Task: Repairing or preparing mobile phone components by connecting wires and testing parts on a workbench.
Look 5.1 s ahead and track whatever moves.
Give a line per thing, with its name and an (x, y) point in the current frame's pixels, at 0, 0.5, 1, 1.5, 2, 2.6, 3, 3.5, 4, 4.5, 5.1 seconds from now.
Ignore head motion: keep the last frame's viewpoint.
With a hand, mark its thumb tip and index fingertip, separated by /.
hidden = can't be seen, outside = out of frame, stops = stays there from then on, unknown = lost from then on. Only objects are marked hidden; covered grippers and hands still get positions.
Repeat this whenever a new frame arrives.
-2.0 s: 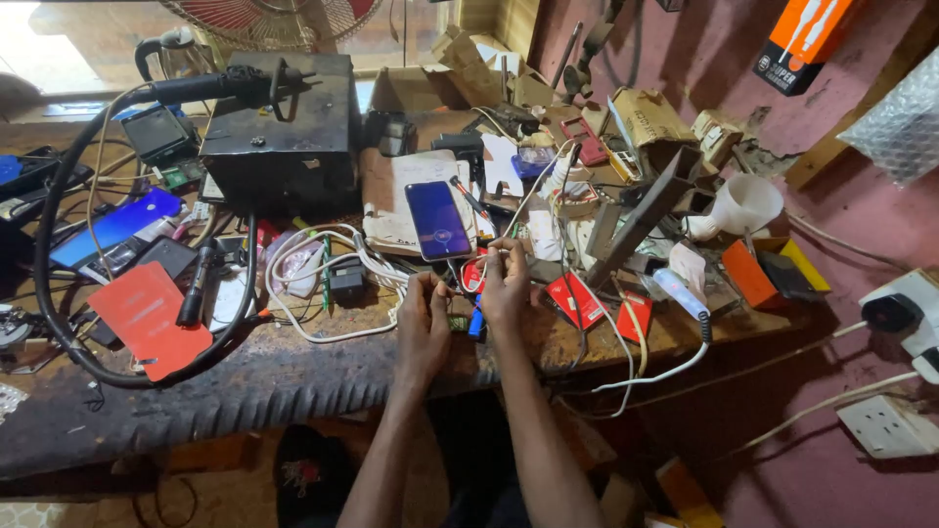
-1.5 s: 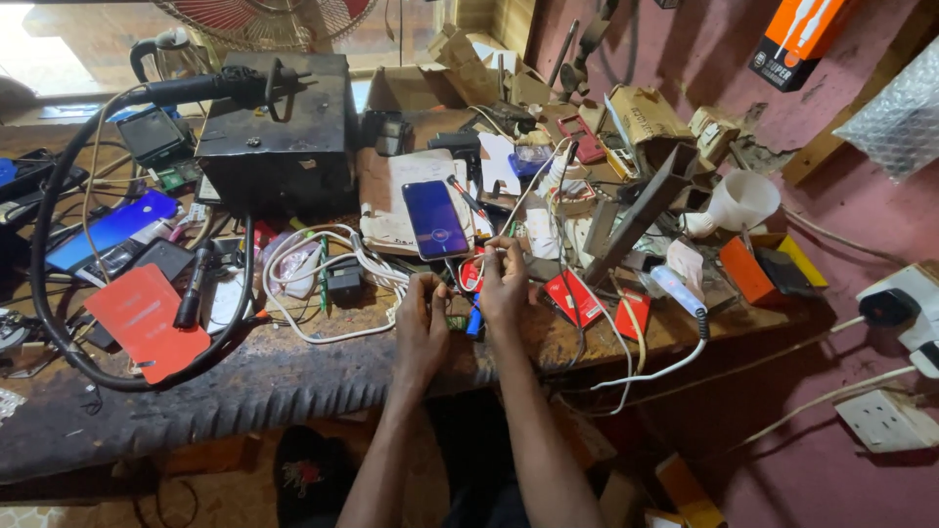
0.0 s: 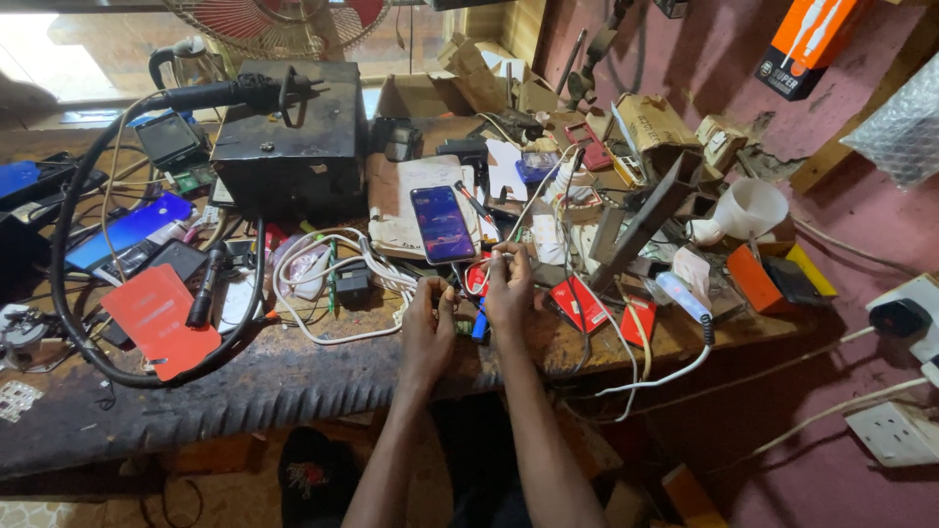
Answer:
left hand: (447, 290)/(451, 293) (448, 291)/(452, 294) (446, 291)/(450, 293) (442, 289)/(444, 290) (429, 293)/(433, 292) (422, 291)/(426, 289) (426, 291)/(427, 291) (430, 293)/(430, 293) stops

